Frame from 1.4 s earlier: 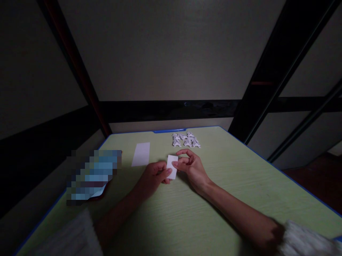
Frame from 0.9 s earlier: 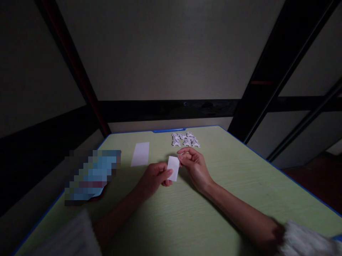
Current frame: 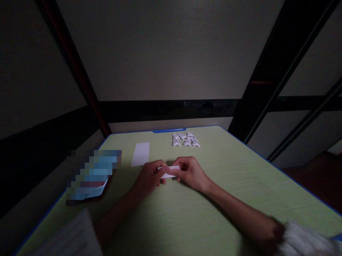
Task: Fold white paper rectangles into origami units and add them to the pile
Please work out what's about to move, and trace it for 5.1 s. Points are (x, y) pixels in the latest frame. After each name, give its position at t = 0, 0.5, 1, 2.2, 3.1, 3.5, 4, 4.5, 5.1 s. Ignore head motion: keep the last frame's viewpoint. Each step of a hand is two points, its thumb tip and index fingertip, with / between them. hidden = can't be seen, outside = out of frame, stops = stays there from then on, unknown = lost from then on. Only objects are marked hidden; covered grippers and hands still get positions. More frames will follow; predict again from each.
white folding paper: (170, 171) (168, 168) (167, 166) (167, 170) (168, 170) (170, 166) (170, 162) (171, 169) (165, 167)
left hand: (170, 167)/(167, 175) (167, 162)/(168, 169) (165, 160)/(161, 171) (166, 162)/(161, 155) (166, 163)/(159, 152) (162, 162)/(157, 151) (164, 159)/(155, 150) (167, 164)/(164, 156) (160, 159)/(156, 154)
right hand: (167, 170)/(171, 172) (170, 161)/(172, 166) (171, 160)/(172, 165) (171, 163)/(171, 170) (172, 162)/(173, 168) (175, 159)/(176, 165) (175, 155)/(177, 160) (171, 165)/(175, 164) (172, 163)/(179, 159)

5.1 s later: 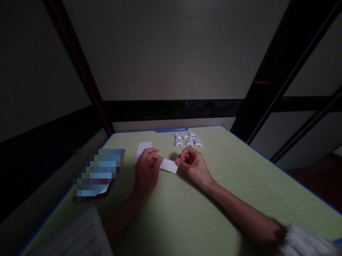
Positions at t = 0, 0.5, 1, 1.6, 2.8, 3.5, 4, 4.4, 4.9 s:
left hand: (164, 158)/(159, 153) (160, 157)/(156, 152) (156, 156)/(152, 152) (171, 165)/(171, 165) (181, 176)/(174, 174) (180, 171)/(172, 172) (180, 172)/(173, 172) (165, 157)/(162, 161) (168, 159)/(165, 164)
right hand: (176, 162)/(182, 158) (177, 160)/(184, 154) (179, 158)/(184, 152) (175, 156)/(176, 156) (170, 168)/(179, 168) (173, 165)/(177, 169) (173, 166)/(177, 170) (175, 160)/(178, 164) (174, 162)/(179, 167)

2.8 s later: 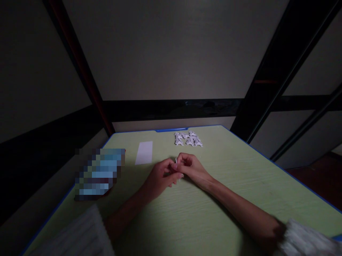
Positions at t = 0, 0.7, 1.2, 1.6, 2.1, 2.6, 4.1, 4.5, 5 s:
white folding paper: (176, 164) (175, 168) (176, 168) (170, 159) (172, 166) (167, 160) (175, 169) (171, 166) (171, 161)
left hand: (181, 175)/(175, 173) (181, 170)/(173, 171) (181, 170)/(174, 171) (166, 156)/(163, 160) (169, 158)/(165, 163) (161, 154)/(159, 160) (184, 180)/(179, 174) (183, 176)/(174, 170) (174, 164)/(172, 159)
right hand: (171, 167)/(179, 167) (174, 164)/(178, 168) (174, 165)/(177, 169) (175, 159)/(178, 163) (174, 161)/(180, 166) (171, 166)/(175, 171) (175, 172)/(179, 172) (177, 165)/(176, 169) (174, 160)/(178, 158)

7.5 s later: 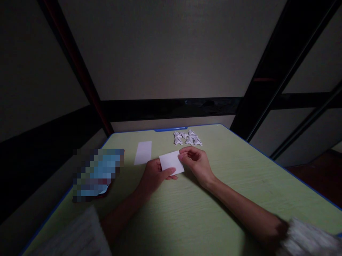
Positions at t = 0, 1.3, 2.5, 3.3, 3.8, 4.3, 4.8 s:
white folding paper: (172, 163) (169, 165) (166, 167) (167, 176) (169, 177) (170, 186) (174, 159)
left hand: (178, 170)/(176, 166) (163, 156)/(166, 162) (166, 159)/(169, 163) (167, 159)/(167, 159) (171, 161)/(168, 166) (177, 169)/(174, 176) (175, 165)/(175, 168)
right hand: (178, 157)/(179, 154) (178, 166)/(166, 161) (169, 180)/(165, 175) (164, 178)/(173, 181) (171, 169)/(173, 160) (172, 180)/(176, 178) (177, 156)/(181, 160)

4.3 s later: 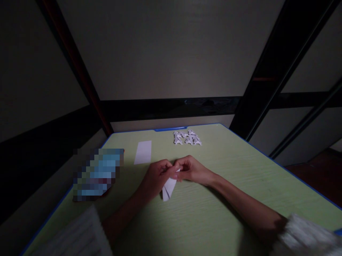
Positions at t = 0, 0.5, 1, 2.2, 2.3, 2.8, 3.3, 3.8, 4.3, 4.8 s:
white folding paper: (170, 185) (174, 158) (175, 157) (178, 154) (178, 153) (176, 156) (176, 155) (173, 166) (174, 166) (170, 160)
left hand: (176, 168)/(173, 175) (174, 164)/(175, 167) (170, 161)/(173, 166) (171, 160)/(166, 157) (173, 161)/(167, 154) (173, 160)/(174, 161) (172, 158)/(174, 161) (174, 163)/(175, 169) (172, 163)/(176, 170) (167, 158)/(171, 161)
right hand: (171, 179)/(176, 177) (177, 156)/(180, 159) (174, 158)/(177, 163) (178, 154)/(183, 160) (179, 154)/(184, 160) (176, 157)/(181, 162) (177, 156)/(182, 161) (169, 169)/(178, 170) (169, 168)/(177, 170) (173, 161)/(179, 160)

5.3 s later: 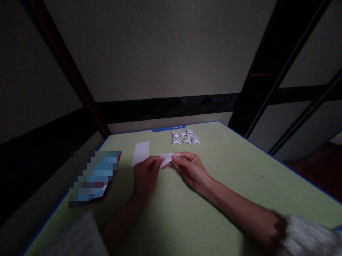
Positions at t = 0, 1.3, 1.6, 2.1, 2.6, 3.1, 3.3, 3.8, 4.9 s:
white folding paper: (167, 159) (168, 161) (175, 166) (173, 164) (169, 160) (165, 156) (165, 156) (166, 171) (148, 163)
left hand: (162, 159)/(167, 162) (165, 158)/(169, 164) (174, 167)/(173, 173) (174, 167)/(174, 174) (170, 163)/(169, 169) (166, 160)/(165, 165) (166, 160)/(164, 166) (170, 164)/(166, 171) (143, 153)/(143, 165)
right hand: (172, 157)/(175, 156) (173, 154)/(176, 163) (176, 154)/(180, 162) (172, 156)/(177, 165) (169, 160)/(176, 169) (168, 160)/(177, 170) (168, 161)/(179, 172) (168, 168)/(176, 175) (170, 163)/(172, 170)

